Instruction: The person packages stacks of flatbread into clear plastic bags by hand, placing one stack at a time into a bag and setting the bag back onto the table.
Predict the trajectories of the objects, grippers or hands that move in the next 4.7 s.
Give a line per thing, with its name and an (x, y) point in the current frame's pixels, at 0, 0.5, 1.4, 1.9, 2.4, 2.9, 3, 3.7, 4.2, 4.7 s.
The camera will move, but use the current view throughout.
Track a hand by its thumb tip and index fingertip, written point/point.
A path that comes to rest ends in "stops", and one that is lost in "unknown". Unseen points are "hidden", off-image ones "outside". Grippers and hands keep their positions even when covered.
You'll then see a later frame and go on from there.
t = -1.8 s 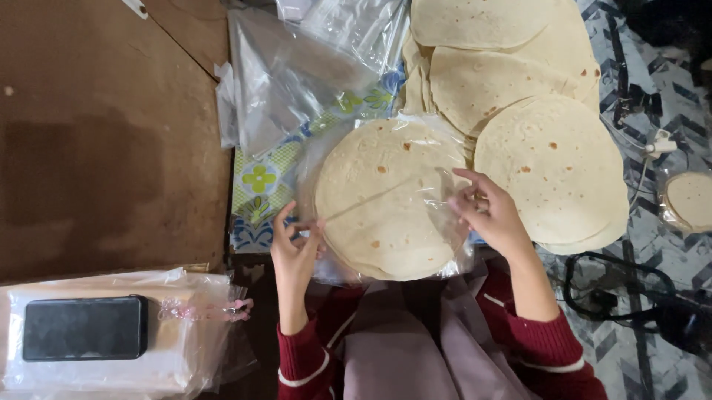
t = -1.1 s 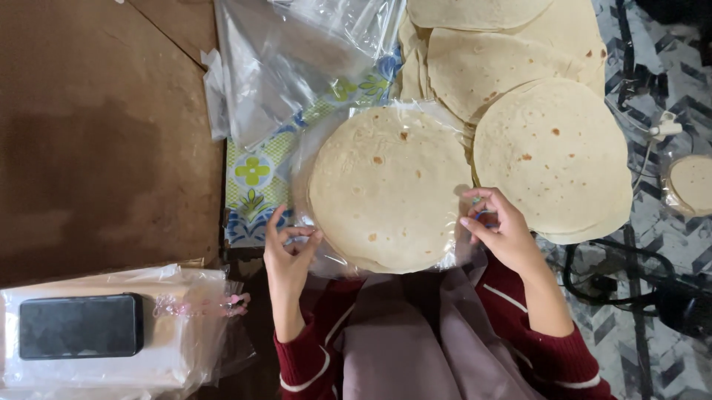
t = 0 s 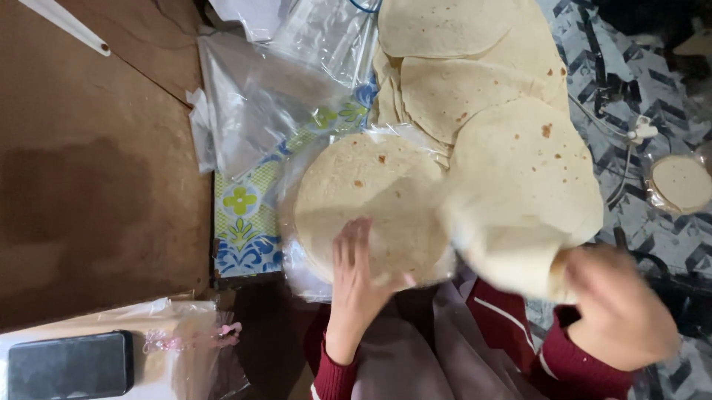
pale round flatbread: hidden hidden (513, 289) (477, 310) (452, 303) (424, 275) (394, 244) (370, 204) stops
round flatbread with two brown spots: (510, 247) (483, 273) (548, 260) (660, 308) (525, 149) stops
left hand: (406, 274)/(373, 228) (399, 279)/(364, 252) (553, 343)/(552, 301) (437, 332)/(452, 325) (345, 368)/(351, 356) (318, 259)/(326, 251) (314, 243)/(323, 235) (309, 215)/(297, 203) (275, 148)/(259, 130) (262, 127)/(255, 135)
right hand: (565, 263)/(550, 258) (562, 259)/(533, 230) (538, 304)/(525, 288) (658, 230)/(646, 216) (503, 225)/(441, 231) (528, 235)/(489, 213) (473, 203)/(450, 174) (423, 191)/(439, 141) (365, 235)/(360, 196) (365, 229)/(360, 191)

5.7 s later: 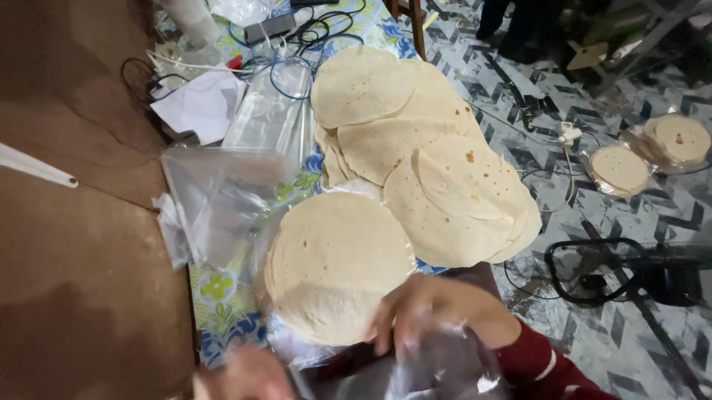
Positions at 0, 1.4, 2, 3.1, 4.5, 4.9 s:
clear plastic sheet: (389, 361) (342, 261) (327, 277) (345, 272) (339, 270) (334, 272)
left hand: (244, 370)/(240, 375) (256, 254)/(225, 242) (258, 262)/(228, 244) (264, 231)/(232, 214) (295, 344)/(265, 321) (341, 286)/(316, 256)
right hand: (417, 335)/(415, 346) (419, 188)/(406, 174) (159, 196)/(103, 163) (357, 184)/(352, 179) (422, 300)/(412, 249) (355, 284)/(351, 243)

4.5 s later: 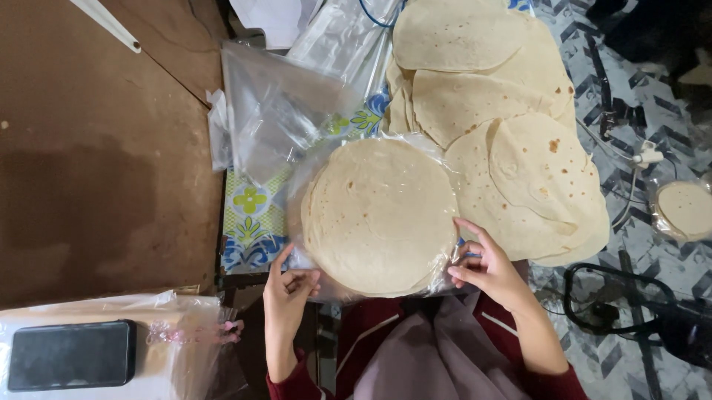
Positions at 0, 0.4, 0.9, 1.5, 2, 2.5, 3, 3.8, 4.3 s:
round flatbread with two brown spots: (534, 169) (534, 169) (532, 178) (447, 371) (374, 213) (379, 217) stops
clear plastic sheet: hidden hidden hidden hidden hidden hidden (271, 111) (385, 259) (380, 206)
left hand: (315, 275)/(291, 246) (380, 235)/(364, 198) (399, 242)/(367, 195) (400, 352)/(408, 327) (323, 229)/(314, 225) (288, 200)/(271, 189) (303, 153)/(294, 156) (324, 247)/(319, 239) (339, 182)/(317, 157)
right hand: (452, 273)/(456, 222) (394, 237)/(403, 196) (535, 172)/(539, 159) (527, 340)/(502, 335) (440, 181)/(431, 152) (390, 231)/(387, 189) (376, 245)/(371, 206) (461, 219)/(449, 202) (437, 151)/(432, 150)

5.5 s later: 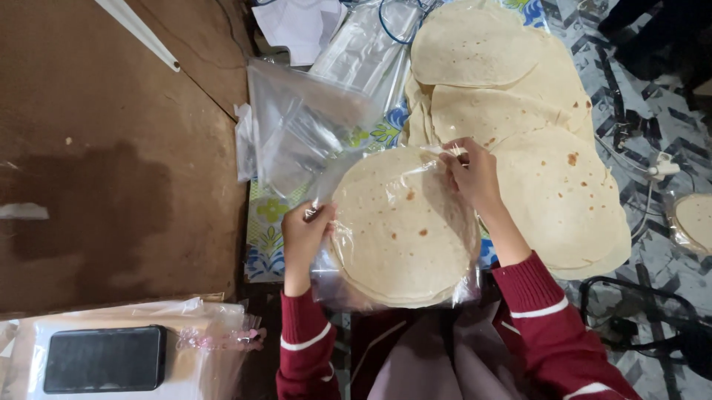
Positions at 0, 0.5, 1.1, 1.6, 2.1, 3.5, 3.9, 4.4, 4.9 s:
clear plastic sheet: (396, 224) (401, 227) (414, 222) (414, 222) (414, 222) hidden hidden hidden hidden
round flatbread with large brown spot: (553, 200) (553, 200) (553, 200) (553, 200) (553, 200) (553, 200) (496, 248) (566, 201) (560, 197)
left hand: (334, 204)/(335, 206) (329, 256)/(331, 262) (354, 245)/(333, 221) (415, 247)/(389, 203) (397, 235)/(391, 207) (351, 219)/(345, 202) (353, 219)/(338, 208) (352, 215)/(338, 207) (350, 213)/(332, 202)
right hand: (441, 156)/(445, 152) (465, 237)/(478, 187) (469, 237)/(472, 204) (479, 214)/(507, 179) (514, 224)/(516, 189) (489, 179)/(488, 163) (515, 213)/(512, 179) (542, 188)/(541, 179) (464, 184)/(469, 181)

